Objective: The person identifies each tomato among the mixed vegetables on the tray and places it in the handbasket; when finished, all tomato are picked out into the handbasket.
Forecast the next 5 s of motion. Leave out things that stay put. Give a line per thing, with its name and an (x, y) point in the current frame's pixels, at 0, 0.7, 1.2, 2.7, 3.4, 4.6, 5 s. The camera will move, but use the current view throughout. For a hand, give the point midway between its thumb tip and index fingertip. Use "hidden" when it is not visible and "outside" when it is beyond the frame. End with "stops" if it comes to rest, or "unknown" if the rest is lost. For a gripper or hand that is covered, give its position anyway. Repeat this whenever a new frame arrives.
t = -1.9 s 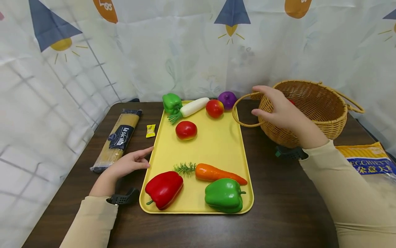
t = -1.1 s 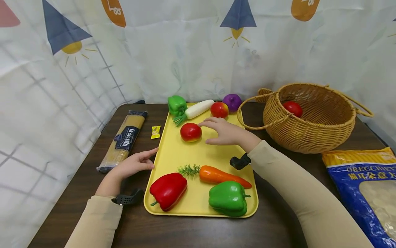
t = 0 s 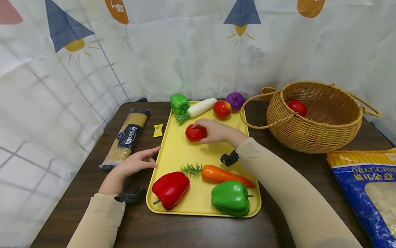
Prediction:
red and yellow tomato: (196, 133) (201, 134) (208, 128) (217, 124) (218, 127) (284, 92) (304, 90)
right hand: (190, 135) (195, 135) (200, 128) (212, 123) (211, 126) (277, 89) (302, 88)

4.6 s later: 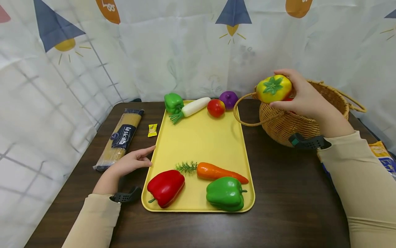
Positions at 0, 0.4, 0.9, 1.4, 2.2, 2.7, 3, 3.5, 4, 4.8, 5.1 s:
red and yellow tomato: (274, 90) (293, 87) (299, 97) (294, 102) (297, 113) stops
right hand: (268, 86) (291, 85) (298, 92) (295, 96) (293, 93) (231, 105) (209, 109) (206, 108) (207, 106) (206, 109) (207, 109)

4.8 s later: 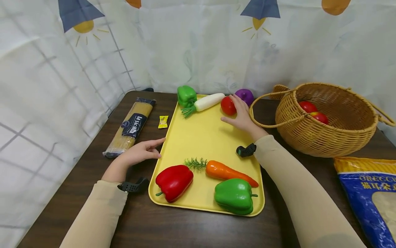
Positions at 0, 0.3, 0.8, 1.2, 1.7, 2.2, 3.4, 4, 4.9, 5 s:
red and yellow tomato: (230, 105) (230, 106) (228, 109) (227, 111) (227, 112) (223, 118) (231, 122) (231, 120) stops
right hand: (220, 106) (221, 106) (220, 110) (221, 112) (220, 112) (217, 116) (224, 124) (225, 121) stops

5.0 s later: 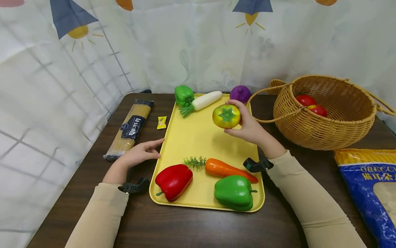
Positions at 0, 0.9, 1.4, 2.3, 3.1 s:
red and yellow tomato: (226, 116) (278, 85) (324, 82) (315, 101) (332, 117)
right hand: (220, 116) (272, 84) (321, 78) (318, 90) (323, 85)

